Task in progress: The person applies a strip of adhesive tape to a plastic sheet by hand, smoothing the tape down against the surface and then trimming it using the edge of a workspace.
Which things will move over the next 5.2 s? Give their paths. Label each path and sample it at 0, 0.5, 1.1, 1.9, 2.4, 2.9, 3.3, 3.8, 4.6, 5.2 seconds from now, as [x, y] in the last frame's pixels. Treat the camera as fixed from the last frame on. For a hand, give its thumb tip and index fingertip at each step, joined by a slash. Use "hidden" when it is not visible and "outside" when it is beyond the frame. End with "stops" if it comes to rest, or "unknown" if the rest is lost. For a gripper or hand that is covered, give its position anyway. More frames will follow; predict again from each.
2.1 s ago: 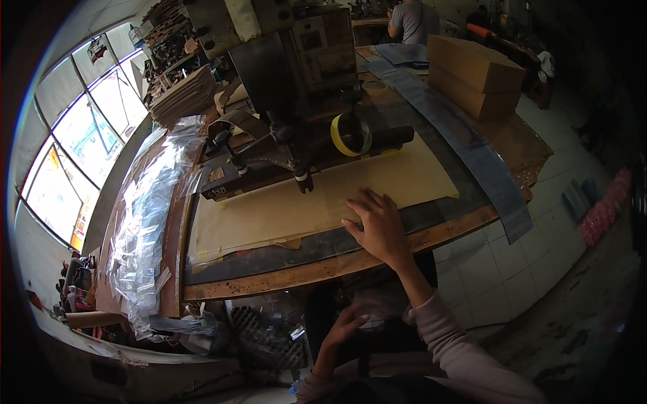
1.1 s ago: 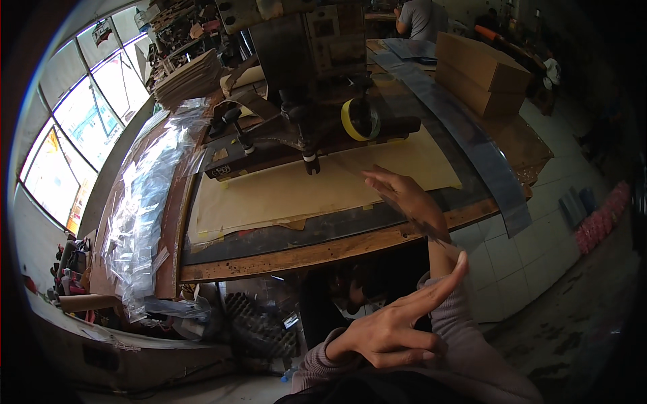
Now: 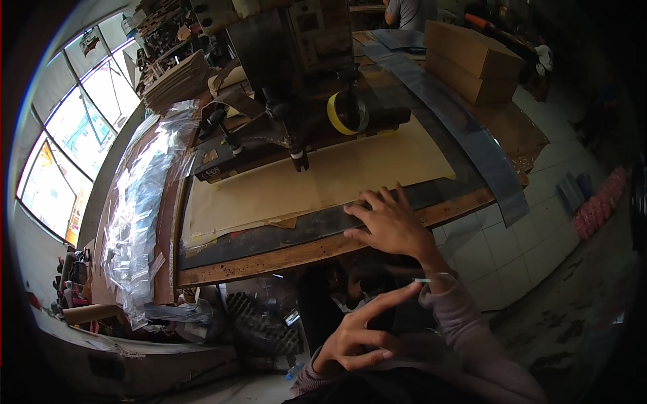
clear plastic sheet: [394, 268] [360, 243] [358, 228] [360, 227] [360, 225] [360, 233] [363, 235] [362, 211] [360, 217] [356, 214]
left hand: [385, 361]/[395, 351] [347, 287]/[343, 277] [350, 269]/[342, 266] [355, 244]/[347, 216] [355, 247]/[344, 209] [353, 245]/[342, 208] [352, 237]/[339, 201] [347, 187]/[335, 166] [335, 184]/[338, 163] [345, 178]/[333, 163]
right hand: [347, 232]/[352, 205] [360, 185]/[360, 161] [369, 192]/[364, 178] [376, 213]/[372, 198] [375, 212]/[374, 196] [377, 212]/[369, 186] [363, 208]/[366, 179] [353, 171]/[360, 150] [359, 174]/[362, 153] [356, 170]/[362, 160]

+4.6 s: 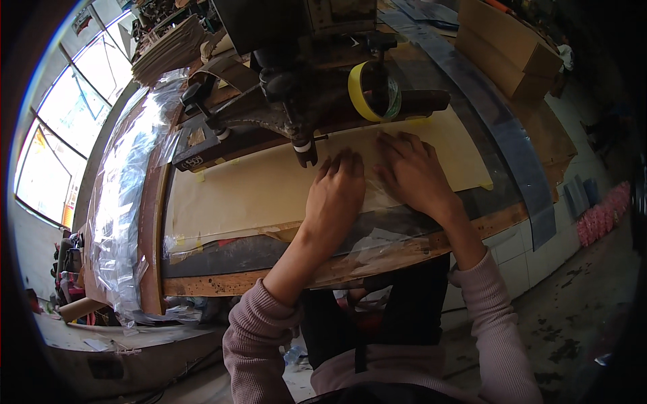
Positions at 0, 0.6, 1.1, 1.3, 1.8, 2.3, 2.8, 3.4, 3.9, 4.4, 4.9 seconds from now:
left hand: [348, 180]/[354, 153] [362, 175]/[347, 153] [366, 180]/[346, 153] [366, 178]/[346, 149] [365, 176]/[346, 148] [368, 176]/[347, 151] [366, 175]/[346, 150] [364, 179]/[347, 151] [363, 251]/[346, 211] [364, 253]/[344, 216] [368, 253]/[346, 219]
right hand: [378, 168]/[383, 143] [376, 165]/[383, 152] [380, 164]/[385, 151] [379, 164]/[384, 148] [380, 162]/[385, 146] [383, 159]/[386, 149] [383, 160]/[386, 147] [380, 159]/[384, 145] [383, 235]/[394, 203] [382, 234]/[392, 208] [384, 236]/[393, 210]

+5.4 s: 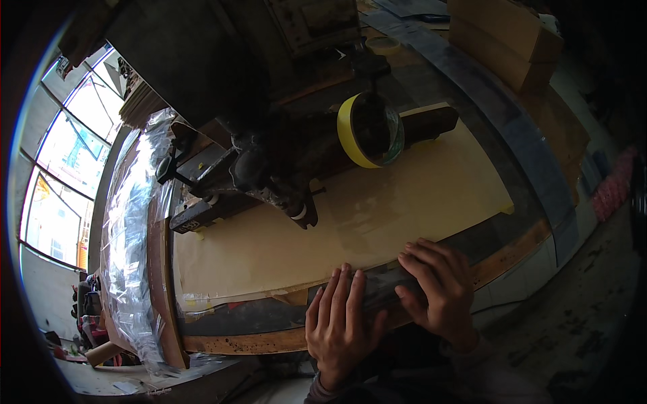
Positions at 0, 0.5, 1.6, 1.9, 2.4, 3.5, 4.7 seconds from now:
clear plastic sheet: [379, 275] [379, 274] [377, 270] [391, 272] [377, 268] [378, 345] [299, 381]

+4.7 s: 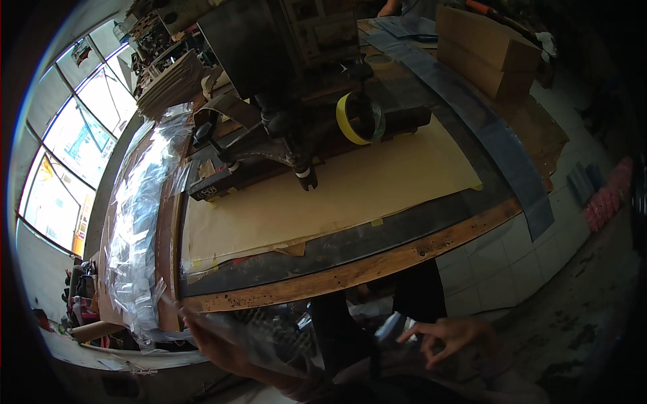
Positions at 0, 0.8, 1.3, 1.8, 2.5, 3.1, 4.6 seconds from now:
clear plastic sheet: [293, 338] [384, 279] [372, 262] [370, 230] stops
left hand: [189, 323]/[181, 303] [318, 307]/[302, 301] [397, 316]/[400, 306] [367, 212]/[360, 200] [366, 223]/[358, 200] [372, 230]/[355, 190] [374, 231]/[353, 189]
right hand: [430, 370]/[403, 339] [460, 217]/[452, 204] [358, 236]/[361, 188] [368, 211]/[363, 178] [367, 208]/[373, 182] [366, 207]/[369, 174] [365, 202]/[368, 168]

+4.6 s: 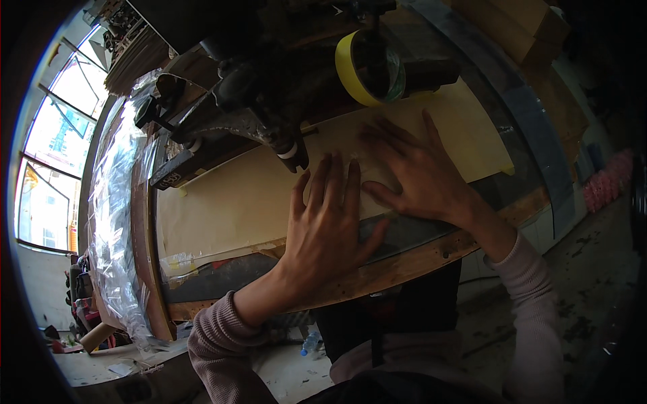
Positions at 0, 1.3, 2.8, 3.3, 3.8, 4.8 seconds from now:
clear plastic sheet: [372, 214] [378, 210] [377, 211] [377, 211] [384, 212] [390, 214]
left hand: [379, 220]/[351, 166] [406, 272]/[391, 204] [404, 267]/[391, 211] [402, 269]/[390, 207] [400, 253]/[380, 181] [359, 210]/[365, 168]
right hand: [366, 182]/[369, 136] [396, 226]/[398, 193] unknown

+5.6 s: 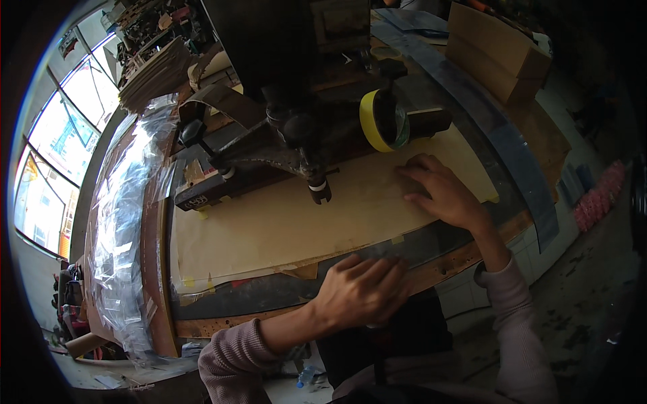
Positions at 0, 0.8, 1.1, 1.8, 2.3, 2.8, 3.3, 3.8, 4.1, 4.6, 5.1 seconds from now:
clear plastic sheet: [384, 242] [391, 261] [392, 259] [389, 233] [389, 230] [388, 227] stops
left hand: [404, 286]/[402, 262] [368, 245]/[376, 221] [397, 268]/[379, 227] [383, 224]/[364, 181] [377, 222]/[362, 181] [381, 219]/[368, 183] [377, 215]/[364, 178] [374, 210]/[362, 177] [384, 221]/[366, 182] stops
right hand: [406, 197]/[400, 171] [418, 246]/[416, 230] [406, 262]/[414, 227] [392, 189]/[398, 169] [398, 185]/[402, 171] [394, 180]/[399, 162] [389, 181]/[398, 161] [384, 188]/[389, 168] [385, 186]/[389, 165] stops

